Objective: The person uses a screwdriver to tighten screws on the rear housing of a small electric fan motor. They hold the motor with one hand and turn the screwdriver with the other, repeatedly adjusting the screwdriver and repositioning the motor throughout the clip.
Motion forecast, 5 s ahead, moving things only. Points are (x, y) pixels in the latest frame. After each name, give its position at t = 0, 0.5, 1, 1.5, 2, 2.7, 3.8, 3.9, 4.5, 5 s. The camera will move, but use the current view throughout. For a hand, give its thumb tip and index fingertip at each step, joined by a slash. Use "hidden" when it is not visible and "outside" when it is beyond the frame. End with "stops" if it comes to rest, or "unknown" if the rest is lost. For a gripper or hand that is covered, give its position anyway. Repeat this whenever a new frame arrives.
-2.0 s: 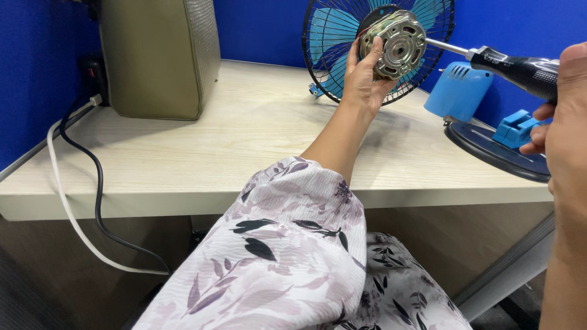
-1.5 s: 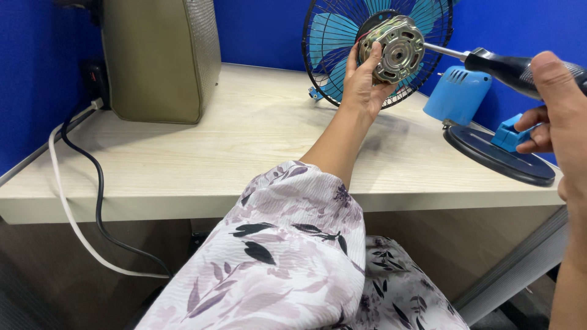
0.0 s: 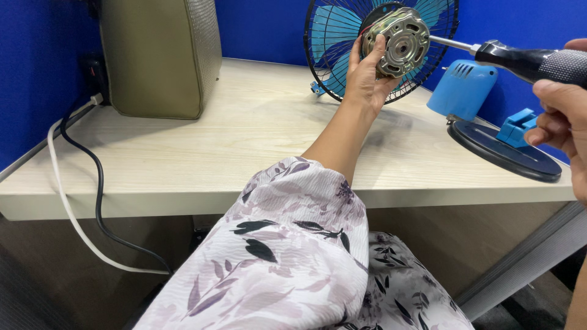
black-handled screwdriver: (509, 59) (504, 70) (504, 61) (508, 70) stops
right hand: (540, 79)/(555, 68) (560, 68)/(530, 93) (521, 89)/(528, 87) (555, 62)/(550, 78) (527, 80)/(524, 99) (513, 100)/(545, 66) (518, 98)/(544, 74) (523, 94)/(541, 79) (539, 76)/(551, 77) (528, 76)/(524, 102)

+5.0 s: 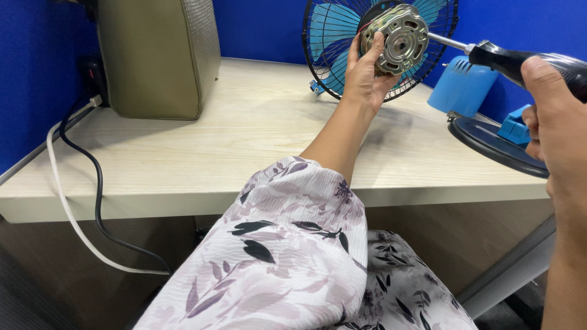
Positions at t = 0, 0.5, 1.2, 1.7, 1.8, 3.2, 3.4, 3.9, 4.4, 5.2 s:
right hand: (528, 71)/(524, 98) (523, 90)/(536, 83) (538, 72)/(561, 70) (531, 70)/(531, 104) (541, 64)/(537, 100) (528, 80)/(545, 83) (516, 91)/(544, 79) (510, 94)/(542, 79) (516, 90)/(543, 81) (516, 92)/(535, 88)

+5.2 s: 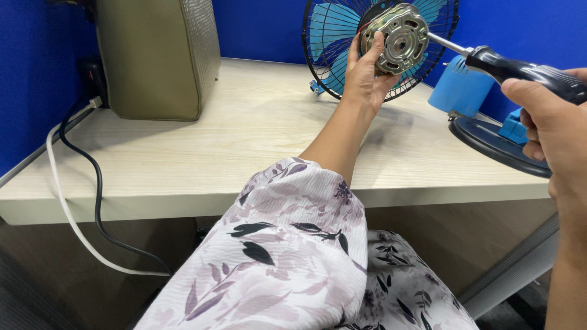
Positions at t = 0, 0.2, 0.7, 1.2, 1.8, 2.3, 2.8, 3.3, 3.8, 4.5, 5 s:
right hand: (515, 91)/(534, 87) (527, 74)/(530, 96) (515, 86)/(520, 106) (508, 89)/(530, 89) (513, 85)/(532, 92) (512, 94)/(532, 87) (508, 96)/(541, 83) (516, 88)/(542, 81) (520, 84)/(539, 86) (506, 96)/(542, 77) (503, 94)/(544, 74)

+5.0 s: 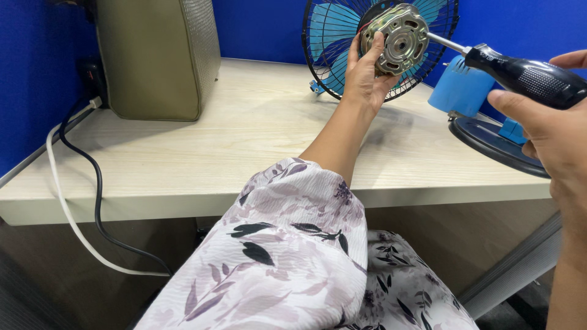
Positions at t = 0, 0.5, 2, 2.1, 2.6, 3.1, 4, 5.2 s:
right hand: (503, 94)/(545, 75) (511, 86)/(545, 70) (523, 83)/(541, 89) (512, 95)/(546, 82) (523, 78)/(528, 95) (512, 100)/(542, 82) (513, 92)/(528, 97) (528, 84)/(543, 93)

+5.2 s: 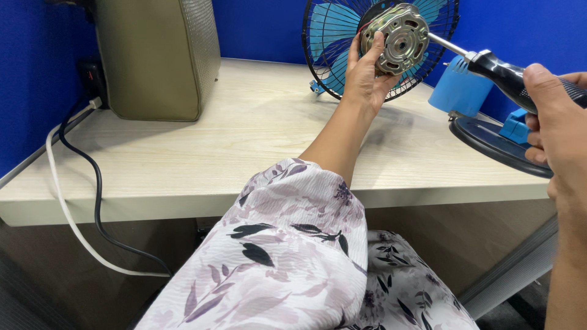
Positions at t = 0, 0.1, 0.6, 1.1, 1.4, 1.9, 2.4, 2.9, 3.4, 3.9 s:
black-handled screwdriver: (503, 75) (502, 73) (501, 72) (498, 76) (497, 76) (501, 77) (501, 70) (497, 83) (547, 62) (451, 139)
right hand: (527, 84)/(542, 93) (515, 95)/(543, 84) (517, 88)/(525, 102) (512, 94)/(535, 93) (507, 102)/(528, 96) (522, 84)/(533, 96) (514, 90)/(522, 106) (534, 75)/(512, 110) (581, 100)/(547, 111) (459, 122)/(452, 152)

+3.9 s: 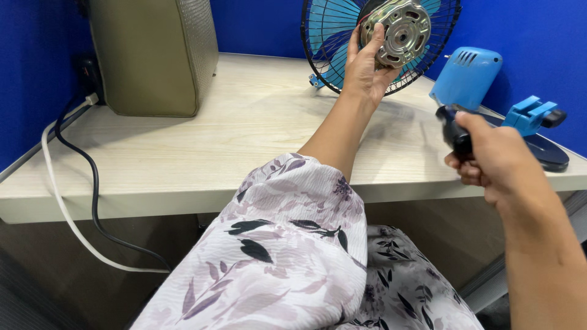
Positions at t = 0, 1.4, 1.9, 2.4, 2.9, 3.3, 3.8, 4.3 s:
black-handled screwdriver: (454, 131) (390, 120) stops
right hand: (462, 114)/(454, 145) (422, 26)/(432, 20) (425, 24)/(431, 20) (431, 25)/(433, 23) stops

